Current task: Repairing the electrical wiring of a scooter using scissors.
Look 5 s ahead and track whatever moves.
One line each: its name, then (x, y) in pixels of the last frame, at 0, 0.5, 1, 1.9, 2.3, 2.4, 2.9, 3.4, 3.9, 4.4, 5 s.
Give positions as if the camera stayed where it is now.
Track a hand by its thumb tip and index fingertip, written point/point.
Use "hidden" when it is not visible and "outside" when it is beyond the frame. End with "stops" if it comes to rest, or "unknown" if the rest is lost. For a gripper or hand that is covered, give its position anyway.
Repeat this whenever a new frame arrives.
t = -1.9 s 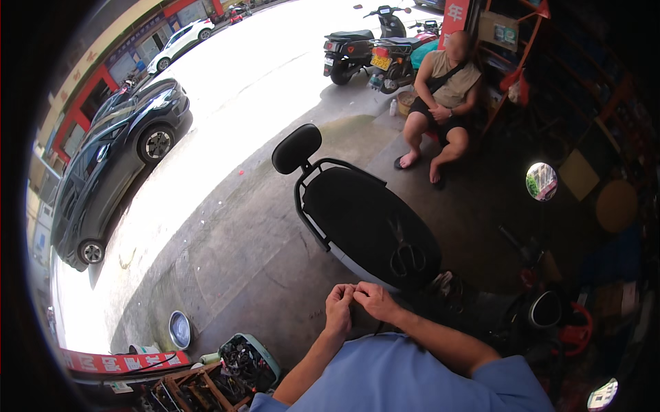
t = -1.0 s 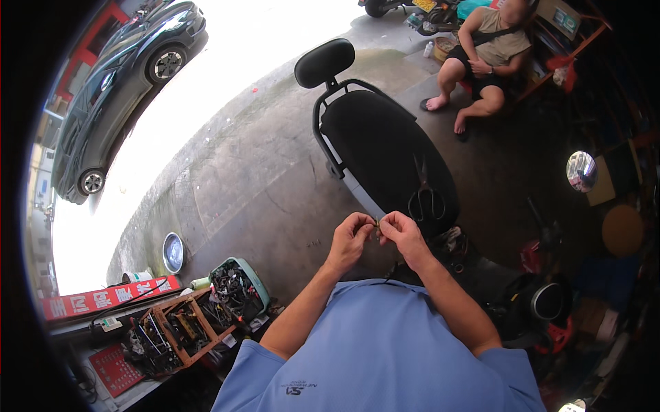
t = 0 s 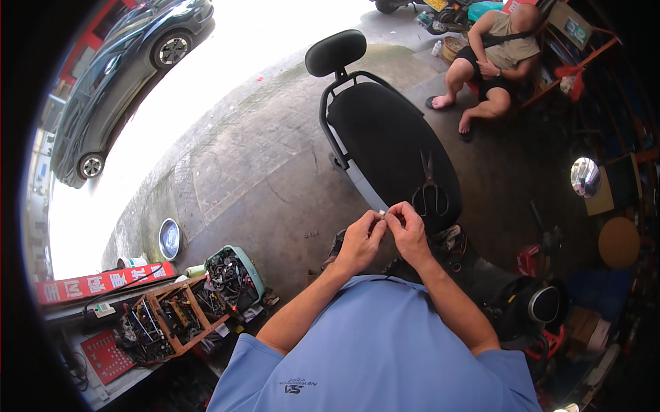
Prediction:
short wire harness with white connector: (383, 216) (380, 217) (375, 229) (404, 221) (404, 216) (408, 218) (409, 232) (410, 229) (414, 232) (415, 225) (412, 217)
left hand: (385, 223)/(382, 225) (378, 219)/(379, 227) (375, 220)/(374, 235) (398, 213)/(398, 227) (401, 220)/(402, 233) (403, 220)/(404, 234) (412, 224)/(407, 238) (413, 229)/(404, 241) (417, 235)/(409, 243) (414, 232)/(412, 242) (414, 227)/(413, 237)
right hand: (391, 214)/(391, 216) (387, 220)/(391, 219) (380, 228)/(381, 233) (413, 218)/(410, 218) (409, 222)/(408, 222) (411, 222)/(411, 223) (419, 222)/(418, 225) (414, 226)/(410, 228) (419, 227)/(416, 229) (425, 226)/(421, 227) (419, 224)/(420, 223)

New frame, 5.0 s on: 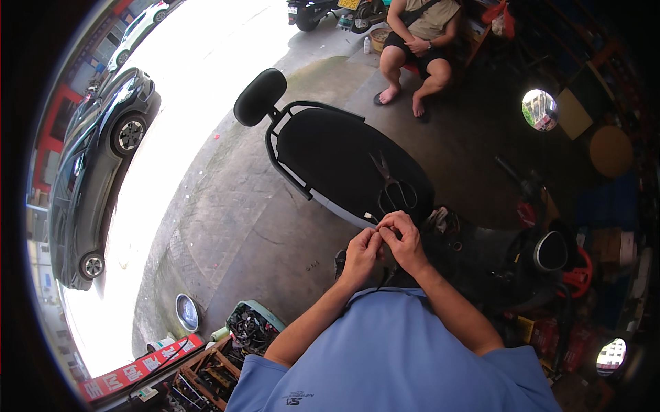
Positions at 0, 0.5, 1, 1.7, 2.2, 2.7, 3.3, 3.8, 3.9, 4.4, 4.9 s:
short wire harness with white connector: (375, 225) (385, 239) (384, 243) (395, 246) (391, 241) (390, 238) (390, 237) (382, 226) (384, 226) (384, 230) (391, 237)
left hand: (380, 232)/(384, 242) (386, 237)/(388, 246) (388, 244)/(387, 251) (393, 248)/(394, 255) (392, 241)/(399, 246) (394, 246)/(401, 241) (394, 237)/(402, 236) (385, 234)/(384, 236) (385, 232)/(385, 238) (390, 237)/(387, 241) (391, 243)/(387, 247)
right hand: (384, 228)/(385, 227) (392, 226)/(391, 231) (392, 231)/(390, 234) (403, 226)/(400, 231) (394, 226)/(395, 228) (391, 233)/(391, 234) (390, 231)/(391, 231) (390, 222)/(390, 223) (390, 226)/(390, 227) (396, 229)/(395, 228) (395, 231)/(395, 234)

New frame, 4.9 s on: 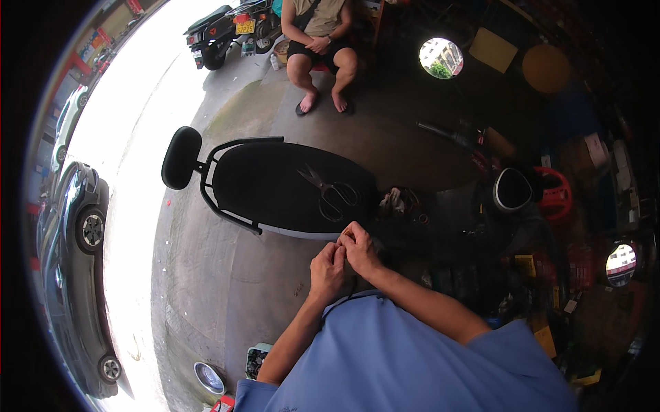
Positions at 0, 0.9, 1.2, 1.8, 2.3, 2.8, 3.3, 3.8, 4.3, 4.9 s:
large black-handled scissors: (327, 190) (327, 190) (327, 190) (327, 190) (327, 190) (327, 190) (327, 190) (325, 192) (332, 242) (320, 268)
short wire harness with white connector: (340, 242) (351, 234) (344, 236) (345, 232) (347, 233) (346, 238) (316, 258) (299, 279) (286, 264) (282, 261)
left hand: (341, 248)/(341, 252) (345, 242)/(351, 247) (344, 242)/(350, 246) (344, 236)/(346, 244) (350, 239)/(350, 242) (345, 244)/(345, 243) (316, 265)/(319, 269) (301, 284)/(306, 284) (288, 269)/(294, 269) (284, 266)/(289, 264)
right hand: (343, 235)/(344, 237) (357, 219)/(357, 222) (349, 231)/(349, 231) (345, 226)/(347, 229) (348, 227)/(350, 232) (347, 229)/(346, 233) (352, 204)/(352, 201) (344, 201)/(349, 187) (354, 245)/(349, 250) (347, 280)/(364, 276)

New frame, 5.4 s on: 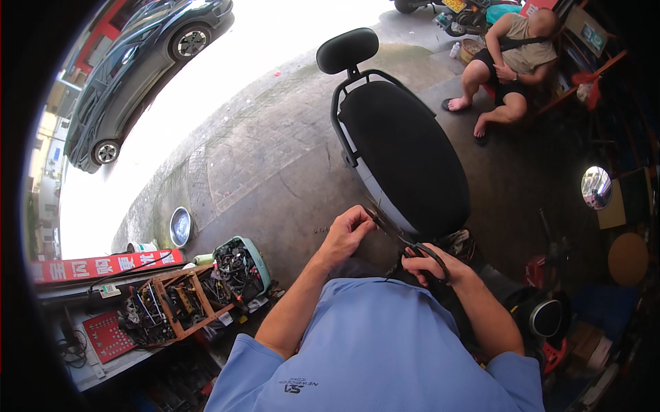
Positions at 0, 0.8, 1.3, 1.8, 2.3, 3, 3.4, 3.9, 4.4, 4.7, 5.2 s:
large black-handled scissors: (406, 242) (408, 246) (414, 250) (439, 214) (436, 192) (444, 227) (452, 223) (438, 213) (421, 214) (423, 212) (407, 203)
short wire harness with white connector: (373, 213) (376, 217) (370, 215) (374, 219) (365, 229) (396, 227) (407, 234) (406, 231) (399, 226) (400, 224) (393, 208)
left hand: (372, 222)/(369, 226) (372, 226)/(371, 229) (368, 228)/(366, 229) (372, 231)/(371, 234) (360, 230)/(360, 229) (391, 227)/(390, 225) (401, 234)/(401, 233) (402, 233)/(399, 234) (397, 227)/(396, 230) (396, 225)/(394, 228) (388, 204)/(393, 210)
right hand: (406, 264)/(418, 270) (409, 269)/(417, 271) (413, 271)/(420, 271) (430, 227)/(442, 225) (427, 208)/(443, 200) (420, 234)/(421, 232) (422, 230)/(430, 227) (415, 226)/(425, 221) (406, 222)/(417, 216) (408, 218)/(419, 213) (391, 217)/(399, 212)

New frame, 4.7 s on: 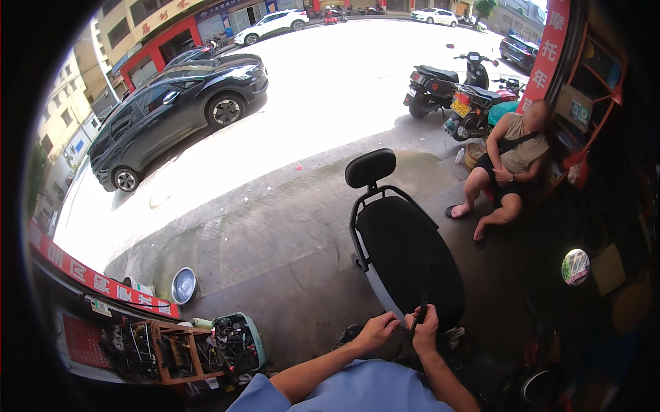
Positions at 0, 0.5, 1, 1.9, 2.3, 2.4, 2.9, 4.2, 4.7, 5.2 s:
large black-handled scissors: (422, 310) (410, 303) (401, 310) (404, 318) (414, 316) (415, 316) (417, 319) (407, 319) stops
short wire harness with white connector: (401, 320) (397, 307) (396, 313) (381, 318) (397, 319) (398, 320) (399, 323) (386, 302) (391, 304) (391, 304)
left hand: (398, 321)/(396, 324) (393, 303)/(397, 309) (392, 306)/(397, 310) (383, 306)/(384, 310) (394, 321)/(393, 322) (396, 322)/(395, 323) (395, 324)/(393, 325) (390, 303)/(390, 304) (393, 307)/(392, 309) (392, 307)/(392, 310)
right hand: (408, 315)/(418, 311) (395, 315)/(402, 310) (389, 317)/(396, 312) (395, 325)/(407, 318) (402, 319)/(410, 315) (403, 319)/(411, 316) (404, 321)/(413, 318) (402, 337)/(414, 331) stops

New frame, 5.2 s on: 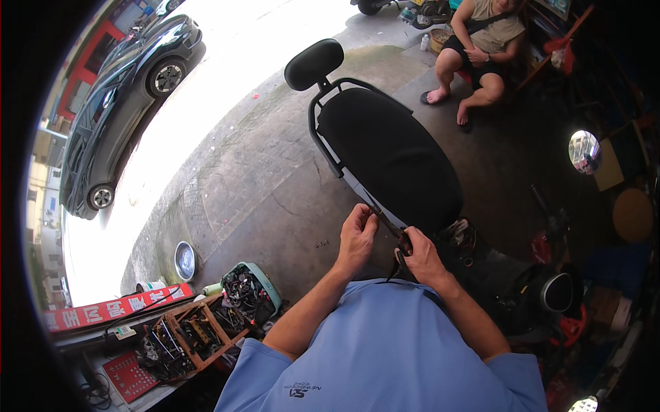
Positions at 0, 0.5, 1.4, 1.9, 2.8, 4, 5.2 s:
large black-handled scissors: (396, 229) (397, 231) (399, 243) (399, 246) (399, 236) stops
short wire harness with white connector: (372, 210) (374, 212) (376, 219) (378, 226) (374, 219) stops
right hand: (396, 249)/(405, 240) (401, 250)/(407, 239) (396, 263)/(399, 256) (399, 267)/(397, 264) (402, 258)/(412, 245) (400, 252)/(407, 244) (399, 256)/(407, 244)

